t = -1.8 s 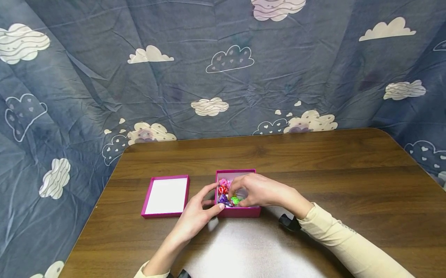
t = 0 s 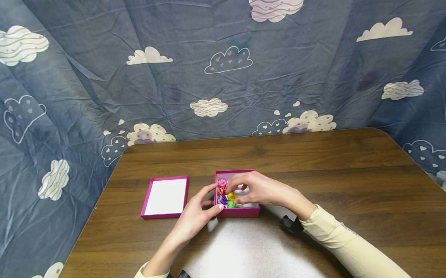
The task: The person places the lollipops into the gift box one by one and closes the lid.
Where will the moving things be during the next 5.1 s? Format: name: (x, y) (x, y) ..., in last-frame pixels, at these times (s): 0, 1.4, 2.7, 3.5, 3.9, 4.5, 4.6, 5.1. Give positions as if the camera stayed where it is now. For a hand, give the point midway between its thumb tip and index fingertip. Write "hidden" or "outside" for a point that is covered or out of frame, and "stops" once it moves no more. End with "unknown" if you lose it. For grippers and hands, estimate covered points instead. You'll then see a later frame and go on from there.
pink box lid with white inside: (166, 197) (166, 197) (165, 199) (155, 204) (156, 204) (170, 198) (174, 197) (199, 190)
left hand: (228, 193) (174, 191) (154, 200) (144, 203) (142, 204) (153, 197) (157, 196) (181, 188)
right hand: (238, 197) (201, 200) (189, 199) (181, 201) (185, 200) (202, 193) (206, 191) (229, 179)

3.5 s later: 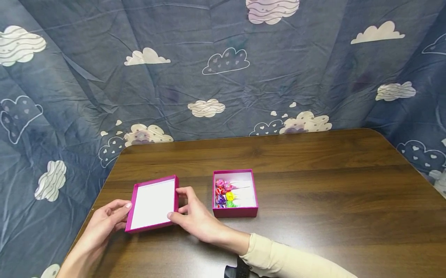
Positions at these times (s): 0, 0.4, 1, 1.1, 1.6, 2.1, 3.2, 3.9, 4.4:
pink box lid with white inside: (153, 204) (154, 204) (169, 198) (172, 197) (197, 190) (219, 176) (233, 183) (234, 187) (235, 189)
left hand: (142, 204) (140, 204) (151, 197) (155, 196) (179, 188) (202, 182) (218, 179) (221, 183) (221, 186)
right hand: (179, 201) (183, 200) (200, 193) (204, 191) (227, 179) (251, 174) (260, 178) (261, 181) (261, 183)

